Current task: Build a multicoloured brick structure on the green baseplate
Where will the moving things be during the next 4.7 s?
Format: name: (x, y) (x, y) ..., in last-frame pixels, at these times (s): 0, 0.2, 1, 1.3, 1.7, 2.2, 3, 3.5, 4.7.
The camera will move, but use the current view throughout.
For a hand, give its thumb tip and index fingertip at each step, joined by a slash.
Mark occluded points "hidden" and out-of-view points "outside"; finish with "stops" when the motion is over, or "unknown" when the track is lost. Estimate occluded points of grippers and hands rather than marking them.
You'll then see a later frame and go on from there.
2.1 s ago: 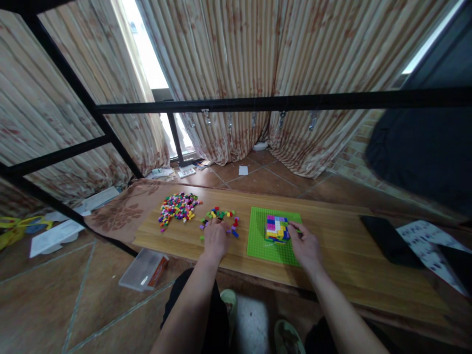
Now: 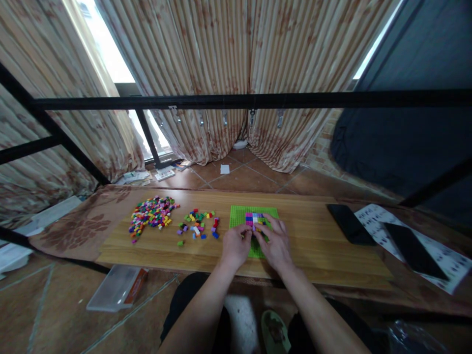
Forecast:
left hand: (250, 232)/(256, 230) (250, 232)/(255, 229) (250, 233)/(255, 230) (251, 233)/(256, 231) (251, 234)/(257, 232) (252, 234)/(256, 231) (253, 235)/(257, 232) (236, 227)/(240, 222) (248, 243)/(247, 233)
right hand: (257, 232)/(253, 226) (257, 234)/(253, 226) (260, 234)/(254, 228) (261, 236)/(254, 228) (263, 237)/(255, 229) (269, 230)/(265, 222) (257, 225)/(262, 218) (273, 221)/(271, 219) (269, 221)/(261, 224)

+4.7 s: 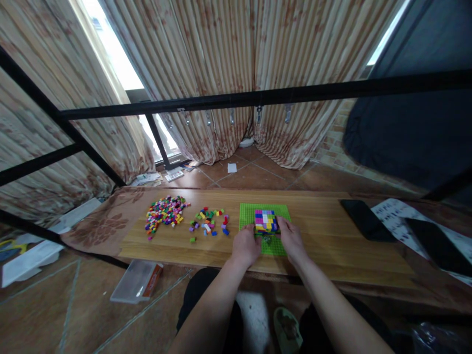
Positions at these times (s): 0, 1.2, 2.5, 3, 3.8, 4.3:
small purple brick: hidden hidden hidden hidden (213, 231) (236, 226)
left hand: (258, 239)/(257, 230) (264, 232)/(256, 213) (261, 231)/(259, 221) (252, 230)/(255, 230) (211, 234)/(215, 233) (239, 228)/(243, 226)
right hand: (279, 217)/(271, 220) (281, 217)/(273, 217) (277, 232)/(273, 217) (283, 232)/(276, 219) (285, 230)/(279, 217) (285, 228)/(278, 217)

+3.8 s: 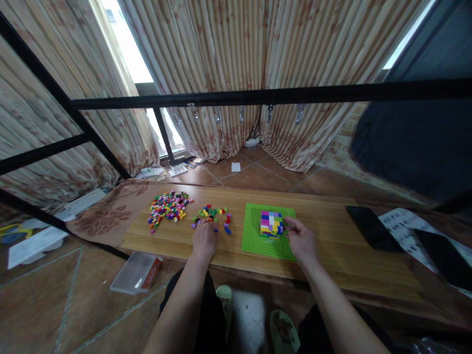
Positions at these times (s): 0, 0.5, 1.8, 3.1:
small purple brick: (215, 229) (239, 225) (268, 225) hidden
left hand: (214, 232)/(217, 231) (242, 228)/(246, 226) (268, 229)/(270, 224) (254, 226)/(257, 220)
right hand: (289, 233)/(283, 219) (288, 231)/(282, 219) (287, 231)/(281, 219) (268, 222)/(279, 210)

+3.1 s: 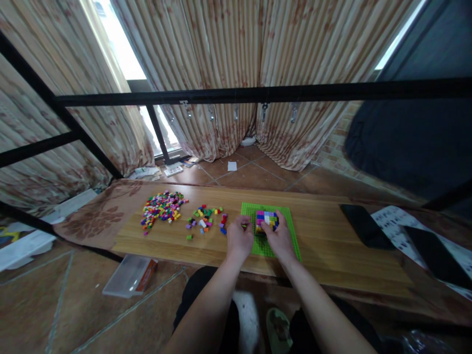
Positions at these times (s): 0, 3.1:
left hand: (249, 225)/(252, 220) (255, 274)/(258, 261)
right hand: (263, 221)/(274, 209) (283, 224)/(283, 216)

